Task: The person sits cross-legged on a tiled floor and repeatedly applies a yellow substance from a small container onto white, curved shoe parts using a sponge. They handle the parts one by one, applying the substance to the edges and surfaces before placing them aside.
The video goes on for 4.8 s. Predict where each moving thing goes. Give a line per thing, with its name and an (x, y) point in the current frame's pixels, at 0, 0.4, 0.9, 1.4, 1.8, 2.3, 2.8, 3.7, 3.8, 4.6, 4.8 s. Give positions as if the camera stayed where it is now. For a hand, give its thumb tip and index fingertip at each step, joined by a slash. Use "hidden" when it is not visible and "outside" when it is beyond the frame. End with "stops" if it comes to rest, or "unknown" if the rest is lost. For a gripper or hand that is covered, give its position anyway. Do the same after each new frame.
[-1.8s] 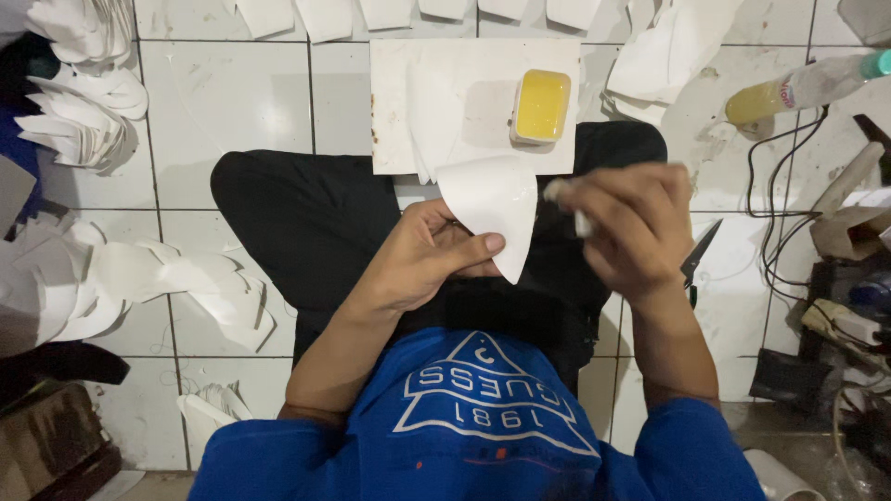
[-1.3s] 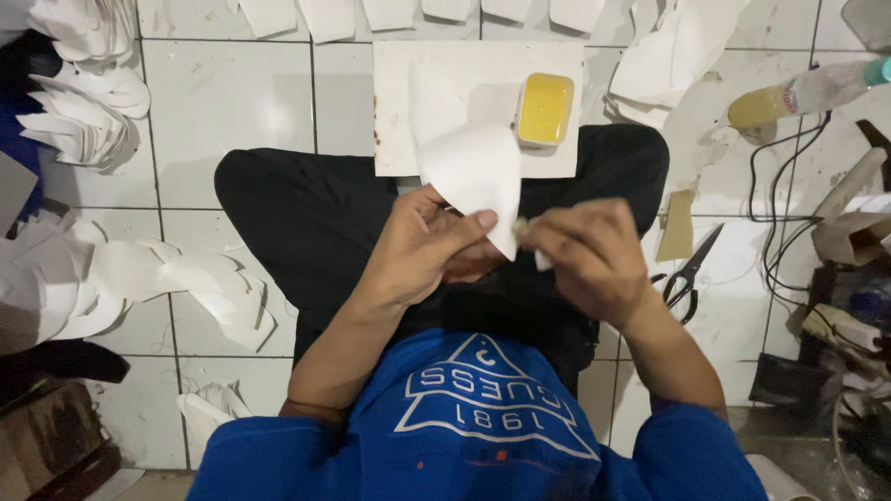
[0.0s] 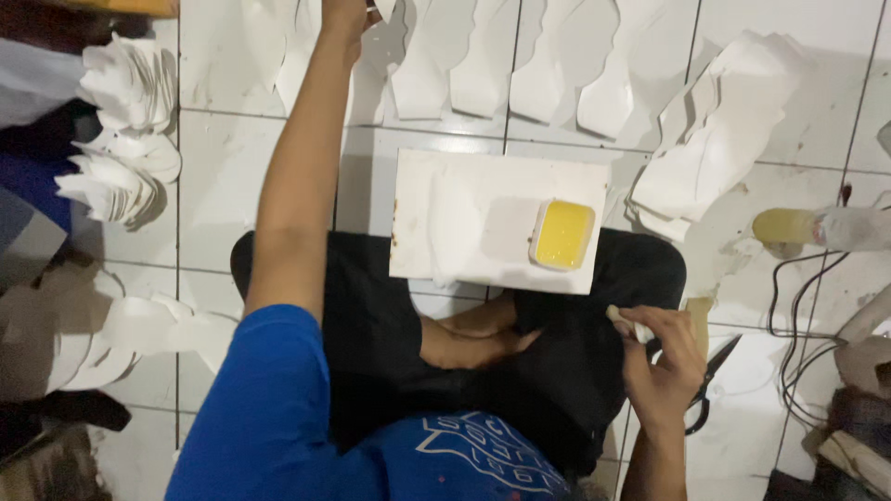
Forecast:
small white sponge applicator: (626, 323) (629, 317) (642, 300) (571, 227) (576, 233) (570, 283) (580, 279) (574, 422) (560, 446) (543, 437) (565, 436)
white curved shoe part: (457, 223) (457, 223) (457, 223) (457, 223) (457, 223) (452, 230) (449, 344) outside outside (502, 477) (507, 475)
left hand: (376, 5)/outside (384, 43)/(377, 35) (369, 61)/(365, 31) (447, 221)/(420, 196) (465, 216)/(435, 202) (434, 193)/(425, 194) (444, 288)/(444, 267) (511, 445)/(515, 406) (512, 443)/(517, 406) (500, 413)/(506, 384) (499, 403)/(506, 381)
right hand: (626, 320)/(624, 318) (626, 312)/(623, 310) (635, 298)/(642, 290) (580, 226)/(574, 218) (578, 236)/(575, 229) (559, 286)/(568, 277) (568, 284)/(579, 273) (579, 413)/(566, 413) (570, 433)/(549, 435) (554, 417)/(533, 425) (583, 420)/(561, 425)

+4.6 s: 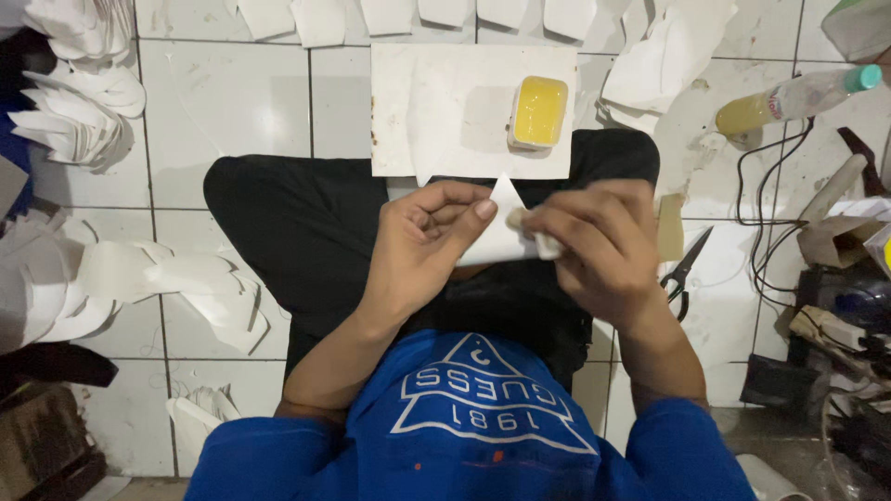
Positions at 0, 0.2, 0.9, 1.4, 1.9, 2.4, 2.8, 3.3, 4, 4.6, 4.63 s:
small white sponge applicator: (535, 234) (555, 225) (552, 201) (543, 214) (533, 214) (547, 217) (544, 231) (557, 218) (596, 105) (550, 114) (556, 113)
white curved shoe part: (498, 230) (502, 232) (503, 234) (501, 218) (518, 249) (503, 220) (498, 225) (501, 227) (490, 225) (449, 193) (446, 192)
left hand: (492, 211)/(496, 199) (490, 207)/(495, 197) (478, 196)/(482, 191) (500, 212)/(502, 200) (510, 245)/(512, 222) (492, 215)/(494, 190) (505, 225)/(505, 215) (502, 228)/(502, 201) (486, 228)/(487, 199) (455, 198)/(456, 187) (454, 197)/(454, 186)
right hand: (543, 217)/(524, 219) (570, 211)/(550, 210) (571, 204)/(550, 187) (557, 204)/(534, 199) (541, 214)/(534, 203) (539, 205)/(536, 201) (537, 223)/(534, 219) (547, 208)/(542, 209) (591, 103)/(591, 102) (559, 113)/(553, 109) (560, 112)/(557, 107)

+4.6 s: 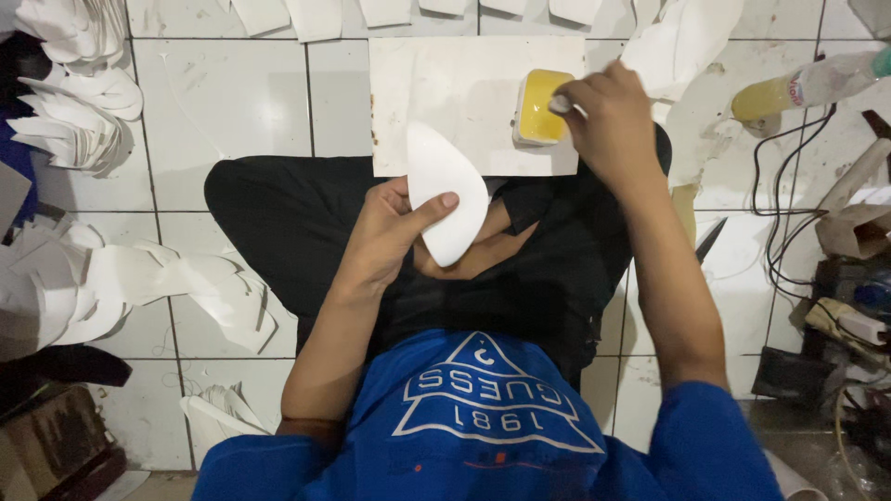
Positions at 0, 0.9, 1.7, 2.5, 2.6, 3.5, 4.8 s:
small white sponge applicator: (561, 103) (557, 213) (557, 177) (560, 207) (531, 220) (569, 189) (539, 217)
white curved shoe part: (447, 193) (473, 206) (478, 219) (467, 209) (468, 212) (468, 206) (466, 205)
left hand: (455, 200)/(455, 186) (496, 221)/(477, 205) (493, 233)/(485, 213) (474, 201)/(467, 207) (480, 206)/(472, 211) (476, 199)/(471, 206) (491, 213)/(480, 209)
right hand: (566, 102)/(563, 97) (537, 206)/(542, 199) (543, 171)/(545, 165) (549, 195)/(552, 193) (526, 202)/(525, 201) (555, 181)/(561, 176) (544, 210)/(531, 198)

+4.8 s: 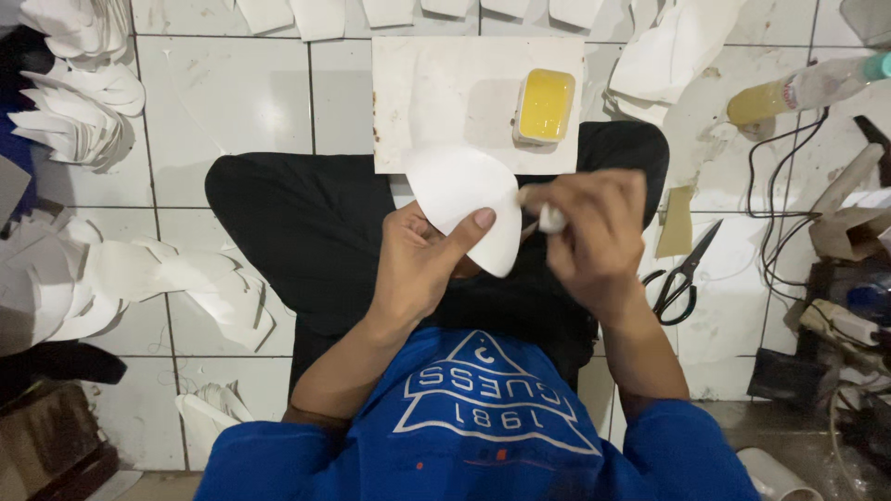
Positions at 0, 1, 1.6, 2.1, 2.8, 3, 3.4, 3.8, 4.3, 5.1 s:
small white sponge applicator: (540, 212) (539, 241) (536, 233) (580, 110) (571, 112) (561, 140) (612, 165) (554, 216) (570, 184) (553, 231)
white curved shoe part: (469, 199) (470, 193) (477, 199) (463, 188) (440, 169) (444, 162) (456, 169) (473, 193) (475, 186) (472, 179)
left hand: (494, 207)/(483, 204) (492, 214)/(482, 196) (508, 220)/(498, 206) (477, 211)/(473, 179) (454, 200)/(445, 174) (468, 196)/(456, 172) (481, 203)/(467, 188) (493, 223)/(484, 202) (496, 231)/(493, 213) (490, 211)/(484, 196)
right hand: (546, 205)/(533, 193) (541, 230)/(529, 227) (550, 228)/(529, 217) (594, 112)/(571, 103) (569, 112)/(573, 102) (562, 148)/(561, 134) (579, 170)/(595, 154) (556, 208)/(552, 204) (562, 196)/(567, 167) (568, 228)/(554, 214)

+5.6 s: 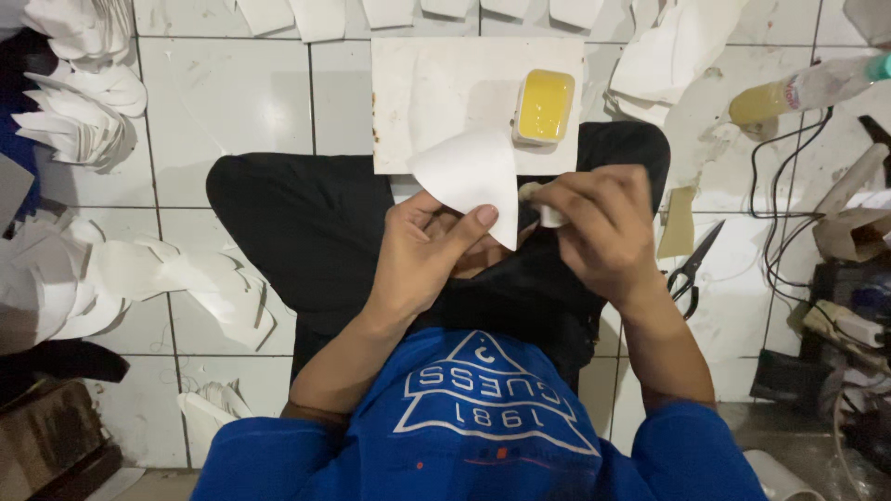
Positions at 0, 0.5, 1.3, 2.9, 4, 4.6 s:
small white sponge applicator: (542, 205) (524, 242) (546, 171) (646, 137) (610, 130) (550, 98)
white curved shoe part: (472, 178) (479, 170) (490, 153) hidden hidden hidden
left hand: (497, 212)/(488, 196) (501, 202)/(489, 187) (514, 190)/(506, 174) unknown
right hand: (555, 199)/(538, 192) (532, 237)/(518, 232) (553, 167)/(535, 155) (639, 135)/(642, 130) (604, 130)/(607, 124) (560, 103)/(553, 92)

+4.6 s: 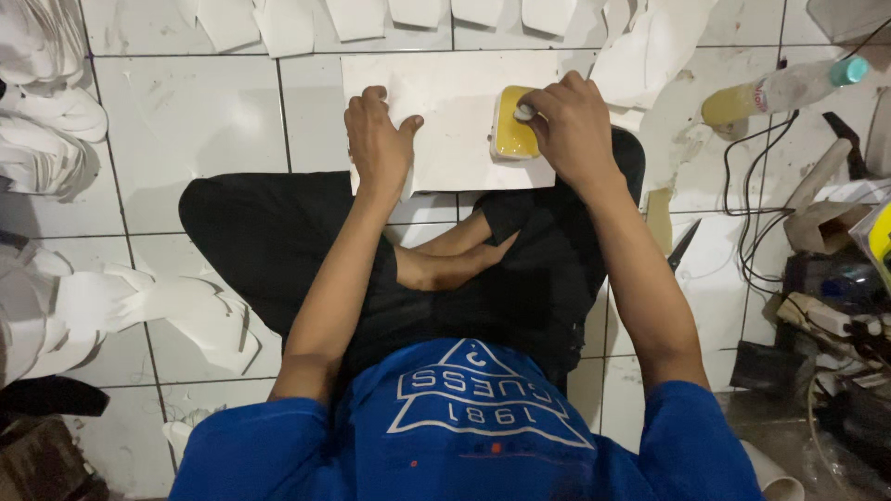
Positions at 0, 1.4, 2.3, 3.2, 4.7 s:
small white sponge applicator: (525, 111) (558, 231) (519, 262) (536, 256) (567, 237)
white curved shoe part: (411, 128) (460, 253) (476, 305) (477, 284) (472, 254)
left hand: (416, 119)/(386, 95) (462, 231)/(456, 203) (483, 278)/(485, 246) (479, 264)/(478, 243) (456, 240)/(459, 228)
right hand: (535, 116)/(527, 106) (531, 231)/(541, 213) (528, 254)/(515, 242) (537, 243)/(519, 237) (555, 246)/(546, 231)

